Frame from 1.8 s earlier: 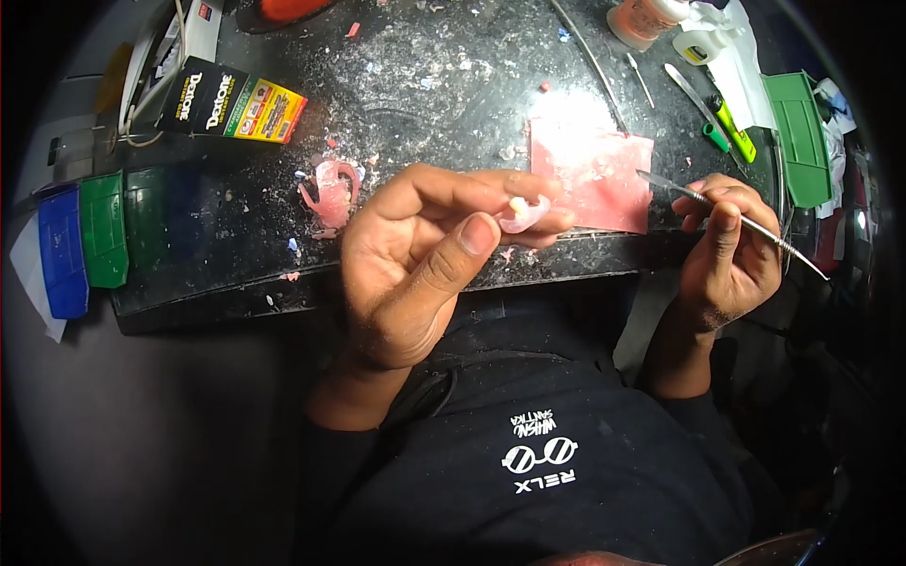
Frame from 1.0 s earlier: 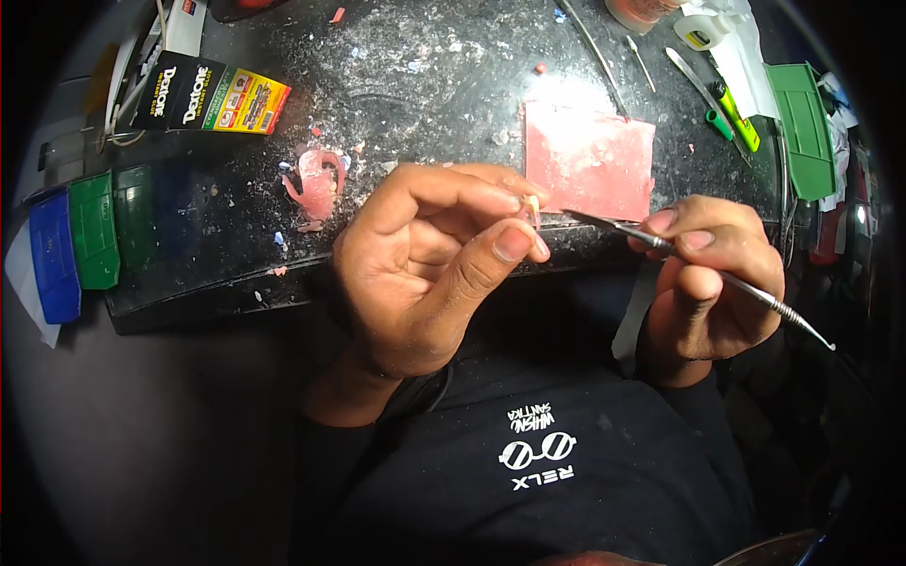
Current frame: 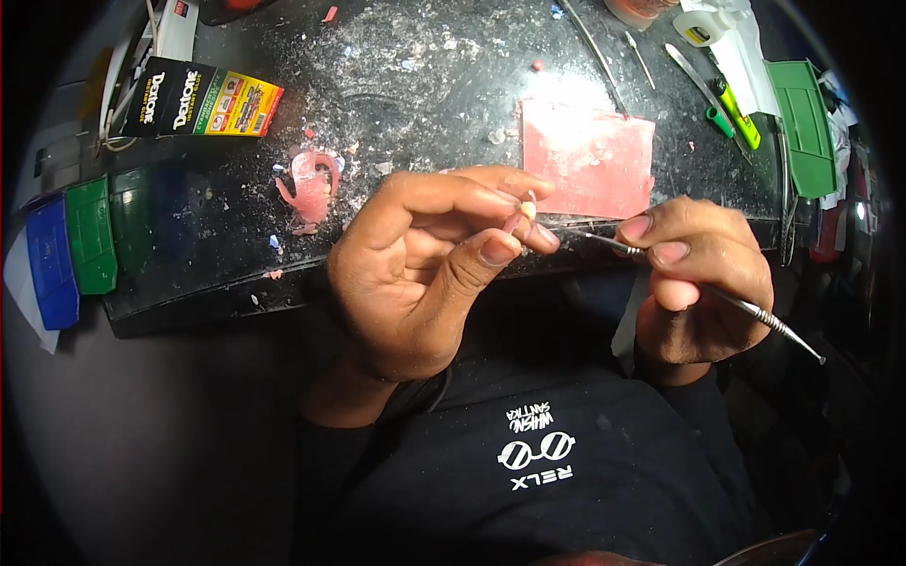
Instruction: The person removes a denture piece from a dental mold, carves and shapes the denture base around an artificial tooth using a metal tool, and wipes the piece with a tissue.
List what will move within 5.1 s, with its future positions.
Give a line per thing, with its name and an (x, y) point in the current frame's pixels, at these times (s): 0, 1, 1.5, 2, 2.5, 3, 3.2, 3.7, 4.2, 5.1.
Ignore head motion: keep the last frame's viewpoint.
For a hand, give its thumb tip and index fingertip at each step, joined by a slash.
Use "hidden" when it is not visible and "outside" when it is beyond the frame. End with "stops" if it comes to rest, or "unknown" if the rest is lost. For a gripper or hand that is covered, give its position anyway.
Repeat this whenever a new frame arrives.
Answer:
small pink denture piece with one tooth: (522, 218) (512, 214) (498, 208) (532, 215) (538, 228) (543, 248) (555, 251) (551, 252) (548, 250) hidden
double-ended metal wax carver: (689, 273) (714, 251) (745, 216) (727, 208) (726, 216) (707, 277) (691, 276) (684, 272) (755, 212) (757, 399)
left hand: (510, 237)/(501, 200) (478, 220)/(486, 195) (445, 198)/(482, 183) (521, 232)/(511, 198) (539, 247)/(514, 212) (536, 246)/(528, 220) (551, 233)/(540, 222) (549, 235)/(537, 227) (542, 237)/(536, 226) (531, 243)/(530, 220)
right hand: (641, 318)/(663, 248) (691, 279)/(696, 220) (729, 201)/(726, 179) (673, 182)/(683, 177) (677, 188)/(689, 179) (683, 316)/(682, 256) (661, 313)/(668, 258) (662, 316)/(658, 257) (741, 187)/(730, 195) unknown

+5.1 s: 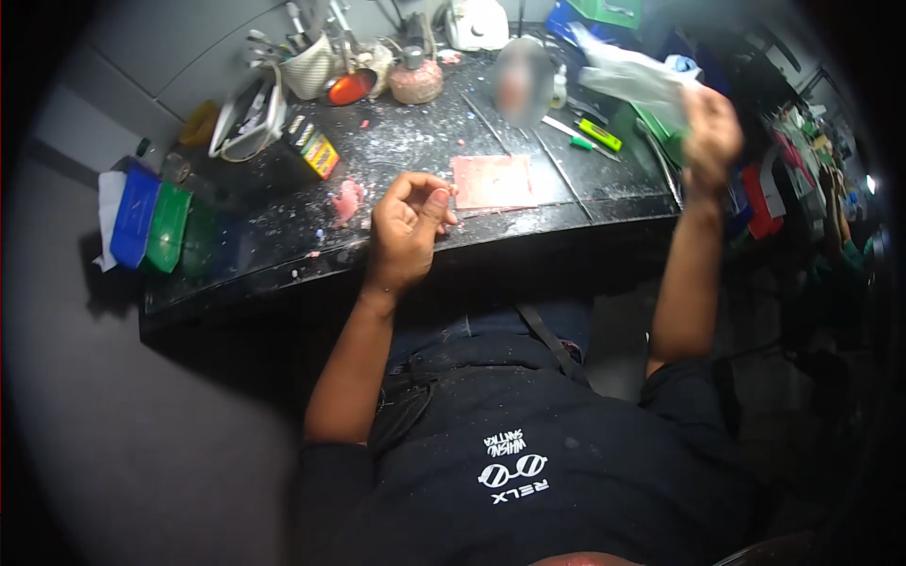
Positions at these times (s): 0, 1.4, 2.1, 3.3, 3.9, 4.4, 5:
small pink denture piece with one tooth: hidden hidden (466, 239) (481, 252) (525, 263) (495, 236) (498, 231)
white tissue: (637, 79) (481, 201) (596, 155) (547, 201) (540, 221) (549, 283) (534, 286)
left hand: (446, 189)/(448, 188) (479, 246)/(486, 227) (449, 225)/(473, 240) (473, 246)/(510, 212) (505, 265)/(491, 205) (482, 246)/(486, 225) (487, 248)/(490, 234)
right hand: (690, 89)/(685, 89) (517, 252)/(511, 237) (637, 185)/(639, 155) (571, 233)/(566, 216) (535, 252)/(559, 249) (544, 242)/(546, 225) (527, 259)/(534, 236)

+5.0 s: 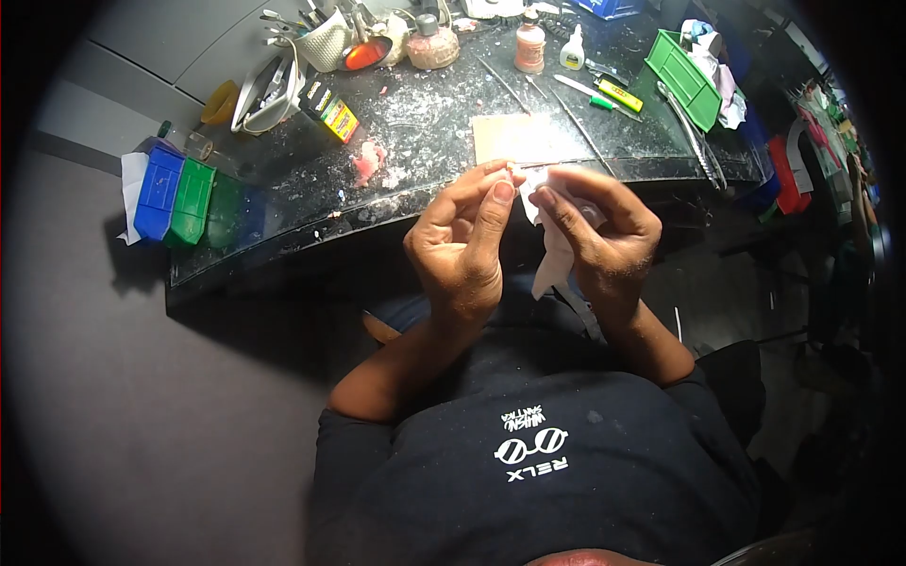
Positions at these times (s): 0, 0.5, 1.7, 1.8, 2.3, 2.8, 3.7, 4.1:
small pink denture piece with one tooth: (512, 175) (518, 181) (504, 185) (500, 191) (513, 210) (509, 215) (531, 191) (551, 195)
white tissue: (553, 233) (536, 246) (545, 250) (561, 242) (549, 210) (579, 171) (693, 116) (706, 134)
left hand: (502, 192)/(505, 178) (515, 203)/(507, 188) (503, 204)/(491, 184) (508, 206)/(492, 188) (520, 218)/(510, 203) (509, 221)/(502, 207) (523, 235)/(525, 185) (564, 288)/(548, 191)
right hand: (544, 204)/(550, 181) (533, 205)/(543, 185) (543, 213)/(538, 198) (563, 201)/(556, 185) (546, 221)/(537, 206) (567, 216)/(556, 198) (655, 95)/(675, 55) (553, 213)/(548, 174)

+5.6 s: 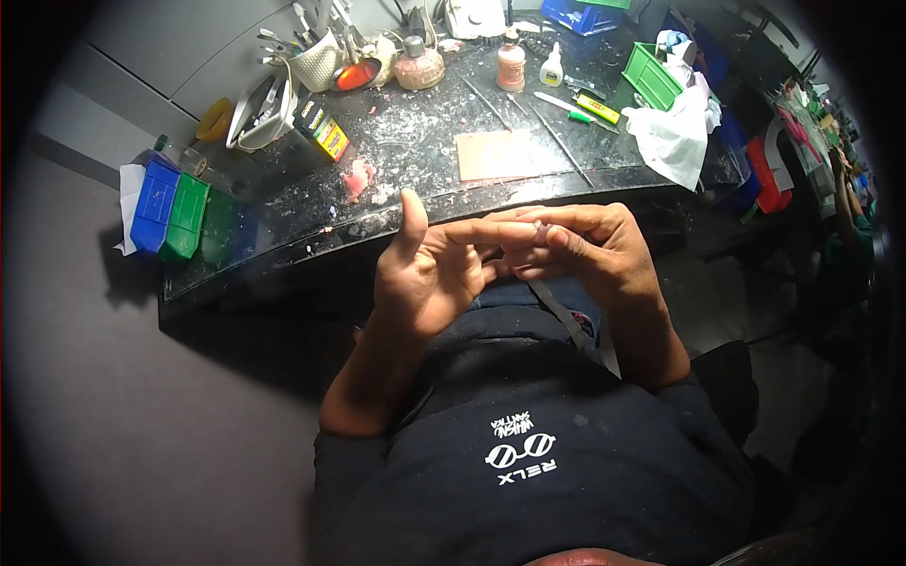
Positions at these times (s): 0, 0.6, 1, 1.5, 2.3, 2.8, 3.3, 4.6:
small pink denture piece with one tooth: (542, 231) (541, 246) (547, 232) (526, 238) (481, 214) (479, 211) (484, 209) (480, 227)
flat-handled steel scalpel: (572, 109) (572, 109) (572, 109) (572, 109) (570, 108) (584, 121) (607, 145) (556, 286)
left hand: (388, 193)/(526, 230) (405, 189)/(529, 241) (510, 248)/(519, 219) (524, 251)/(527, 220) (472, 222)/(471, 203) (472, 225)/(466, 199) (479, 223)/(474, 196) (479, 242)/(460, 217)
right hand: (553, 230)/(520, 218) (553, 237)/(516, 232) (561, 224)/(531, 220) (539, 232)/(515, 232) (598, 120)/(601, 120) (616, 121)/(619, 113) (589, 174)/(577, 166) (506, 264)/(504, 243)

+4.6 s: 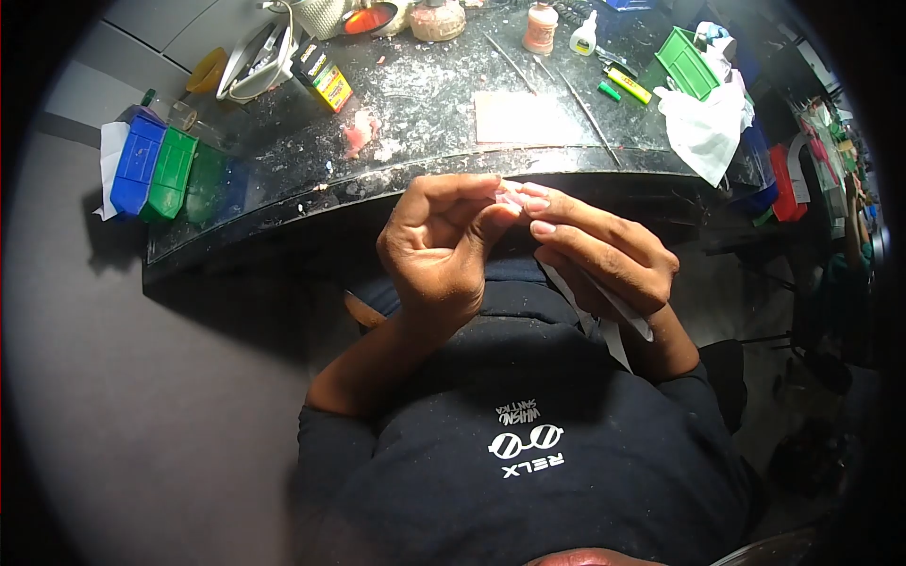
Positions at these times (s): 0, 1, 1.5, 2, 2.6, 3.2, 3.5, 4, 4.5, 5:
small pink denture piece with one tooth: (508, 197) (512, 204) (513, 202) (524, 214) (524, 213) (518, 208) (516, 206) (522, 212) stops
flat-handled steel scalpel: (592, 276) (590, 298) (595, 299) (629, 277) (622, 274) (604, 277) stops
left hand: (505, 214)/(484, 183) (504, 219)/(488, 204) (504, 216)/(494, 195) (516, 231)/(517, 189) (518, 233)/(519, 188) (507, 218)/(470, 166) (509, 216)/(461, 175) (509, 218)/(465, 179) (517, 219)/(465, 195) (515, 220)/(460, 201)
right hand: (536, 244)/(539, 220) (541, 249)/(541, 232) (543, 243)/(545, 219) (565, 270)/(567, 239) (564, 265)/(565, 240) (554, 248)/(557, 228) (551, 245)/(554, 225) (559, 254)/(563, 231) (557, 239)/(558, 220) (557, 248)/(558, 224)

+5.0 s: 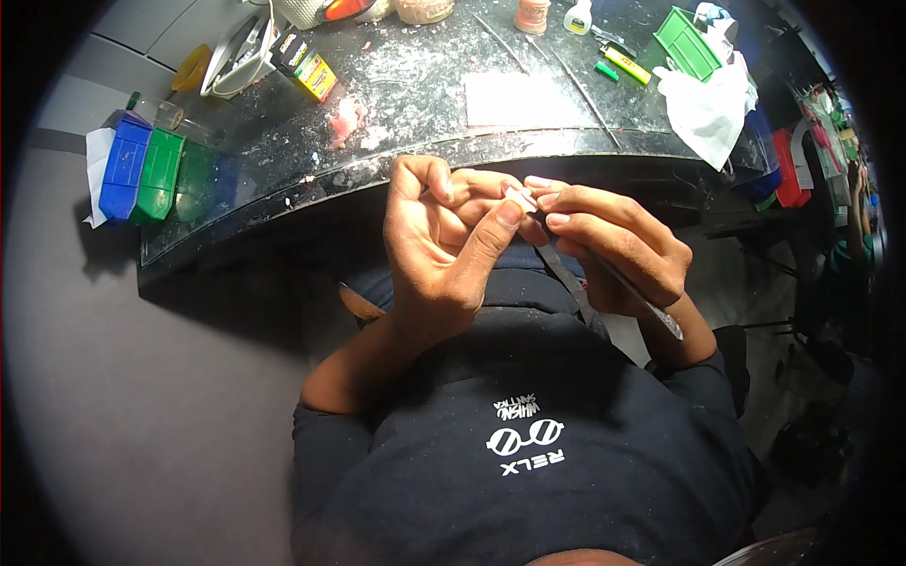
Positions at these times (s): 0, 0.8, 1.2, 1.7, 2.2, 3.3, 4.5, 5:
flat-handled steel scalpel: (612, 269) (608, 265) (617, 258) (612, 276) (604, 283) (610, 269) (589, 238) (616, 288)
left hand: (506, 208)/(446, 189) (512, 203)/(458, 198) (508, 206)/(450, 200) (504, 220)/(440, 207) (507, 216)/(453, 206) (504, 214)/(444, 204) (508, 213)/(445, 210) (520, 232)/(443, 230)
right hand: (553, 237)/(553, 212) (552, 226)/(555, 205) (558, 223)/(560, 203) (553, 250)/(561, 227) (555, 246)/(557, 224) (549, 242)/(555, 219) (555, 195)/(554, 176) (554, 255)/(566, 233)

